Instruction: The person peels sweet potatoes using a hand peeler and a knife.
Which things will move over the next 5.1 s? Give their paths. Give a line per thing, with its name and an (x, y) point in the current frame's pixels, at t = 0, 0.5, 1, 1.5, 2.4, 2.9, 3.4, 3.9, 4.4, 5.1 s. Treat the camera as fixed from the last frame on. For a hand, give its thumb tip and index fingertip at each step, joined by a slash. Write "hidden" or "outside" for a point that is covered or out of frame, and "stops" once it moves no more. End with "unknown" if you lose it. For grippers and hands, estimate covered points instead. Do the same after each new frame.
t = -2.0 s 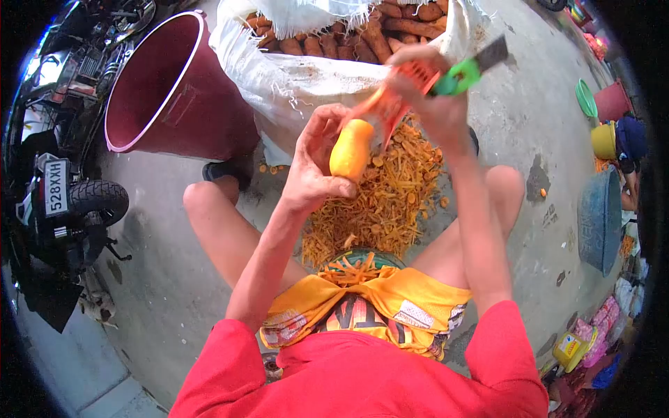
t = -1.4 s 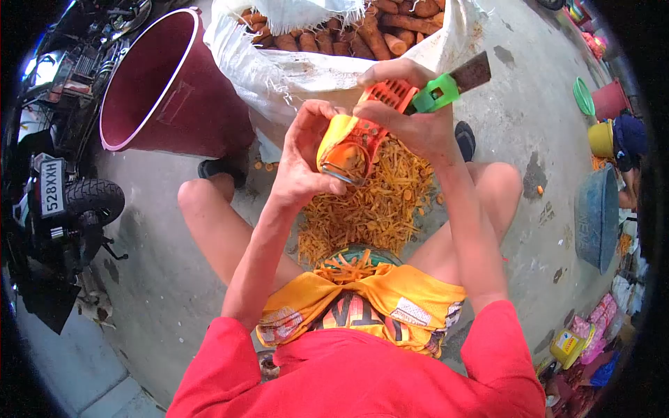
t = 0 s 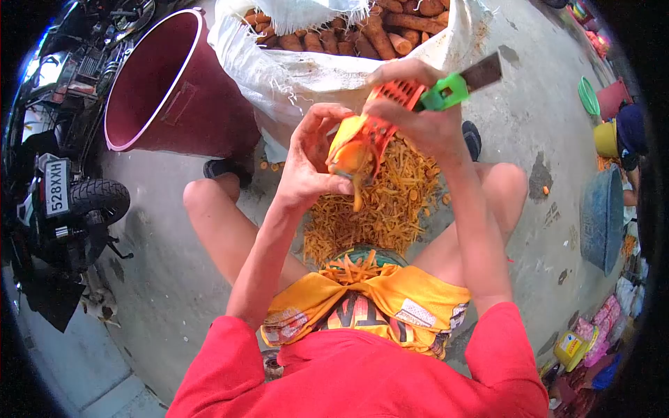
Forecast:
orange hand peeler: (380, 120) (390, 110) (406, 89) (401, 75) (368, 163) (371, 146) (355, 131) (309, 137) (311, 133) (294, 129)
green-handled knife: (456, 87) (466, 78) (481, 65) (467, 55) (352, 128) (358, 99) (382, 87) (315, 165) (312, 160) (304, 161)
plump sweet potato: (348, 144) (347, 145) (347, 143) (345, 146) (323, 128) (308, 149) (129, 66) hidden hidden hidden
left hand: (352, 190)/(343, 108) (354, 187)/(340, 110) (356, 191)/(342, 110) (349, 190)/(341, 113) (338, 138)/(331, 128) (328, 173)/(316, 153) (164, 91)/(200, 76) (295, 129)/(327, 120) (295, 128)/(321, 128) (276, 122)/(302, 115)
right hand: (368, 104)/(376, 85) (375, 92)/(386, 75) (389, 79)/(401, 62) (394, 61)/(403, 46) (353, 137)/(362, 128) (373, 117)/(378, 113) (353, 93)/(363, 98) (329, 144)/(327, 117) (425, 156)/(430, 126) (477, 51)/(478, 16)

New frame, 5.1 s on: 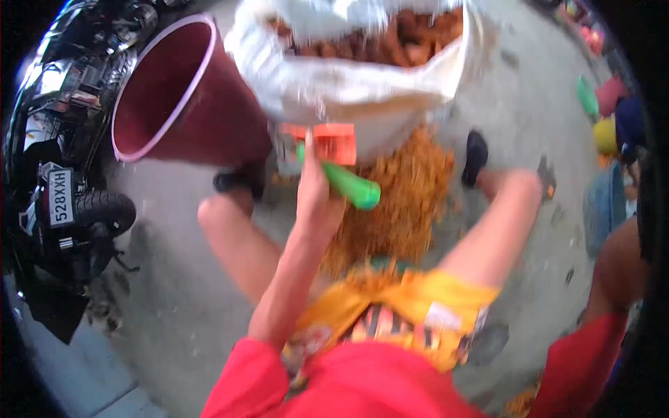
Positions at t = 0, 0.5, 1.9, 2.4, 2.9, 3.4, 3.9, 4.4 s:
orange hand peeler: (322, 141) (330, 144) (367, 159) (420, 130) (471, 106) (448, 140) (388, 182) (442, 167)
green-handled knife: (332, 173) (336, 175) (366, 187) (454, 136) (503, 94) (477, 114) (397, 154) (453, 129)
small tapered sweet potato: (415, 57) (415, 57) (415, 57) (415, 57) (417, 56) (385, 50) (369, 143) (367, 151)
left hand: (305, 134)/(328, 127) (311, 132)/(335, 131) (356, 147)/(378, 147) (425, 178)/(408, 144) (412, 53)/(427, 44) (400, 57)/(393, 48) (385, 152)/(373, 146) (363, 150)/(368, 125)
right hand: (511, 73)/(510, 39) (541, 123)/(542, 87) (414, 146)/(400, 129) (474, 107)/(428, 118) (488, 84)/(475, 93) (459, 123)/(454, 125) (397, 161)/(394, 156) (434, 150)/(441, 149)

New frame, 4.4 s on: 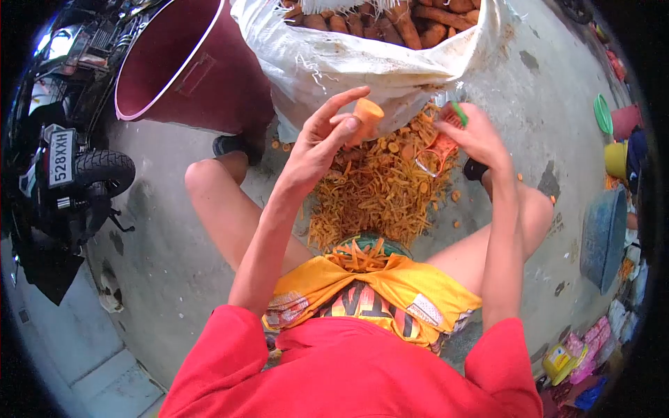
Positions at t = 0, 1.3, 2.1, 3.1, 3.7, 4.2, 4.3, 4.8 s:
orange hand peeler: (442, 148) (401, 131) (407, 125) (410, 130) (432, 92) (432, 94) (435, 103) (435, 97)
green-handled knife: (458, 112) (452, 110) (465, 110) (473, 116) (490, 90) (491, 91) (501, 100) (498, 94)
small tapered sweet potato: (362, 120) (375, 141) (379, 144) (383, 146) (377, 150) (377, 153) (380, 149) (377, 146)
left hand: (355, 116)/(365, 93) (379, 184)/(374, 125) (383, 188)/(379, 116) (384, 193)/(378, 113) (382, 198)/(373, 121) (382, 205)/(375, 126) (387, 198)/(374, 119) (382, 193)/(370, 113)
right hand: (435, 130)/(443, 131) (392, 113)/(401, 96) (399, 105)/(410, 86) (401, 110)/(414, 95) (421, 85)/(434, 72) (417, 81)/(436, 63) (414, 98)/(434, 77) (423, 88)/(440, 66)

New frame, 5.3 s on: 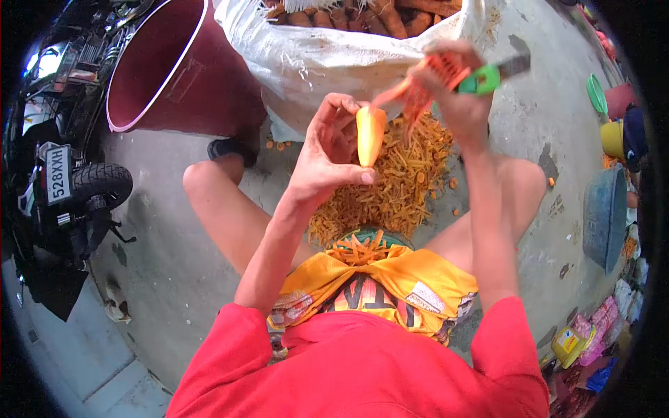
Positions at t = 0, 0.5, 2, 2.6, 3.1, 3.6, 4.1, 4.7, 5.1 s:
orange hand peeler: (423, 84) (392, 139) (429, 151) (427, 151) (376, 152) (373, 150) (379, 154) (411, 136) (392, 103)
green-handled knife: (487, 78) (394, 110) (411, 110) (414, 110) (379, 119) (373, 110) (375, 120) (418, 104) (438, 82)
small tapered sweet potato: (370, 135) (343, 114) hidden hidden hidden hidden hidden hidden hidden
brownish sweet potato: hidden hidden hidden (313, 4) (333, 110) (342, 123) (329, 115) (321, 114) (346, 111)
left hand: (377, 184)/(356, 106) (353, 113)/(356, 118) (383, 18)/(361, 10) outside (338, 110)/(334, 99) (343, 135)/(336, 117) (345, 122)/(324, 111) (331, 122)/(318, 107) (340, 122)/(342, 101)
right hand: (404, 77)/(424, 56) (377, 124)/(387, 110) (420, 133)/(429, 119) (412, 133)/(423, 120) (365, 136)/(373, 122) (369, 121)/(371, 115) (376, 126)/(377, 119) (403, 121)/(412, 115) (389, 83)/(399, 73)

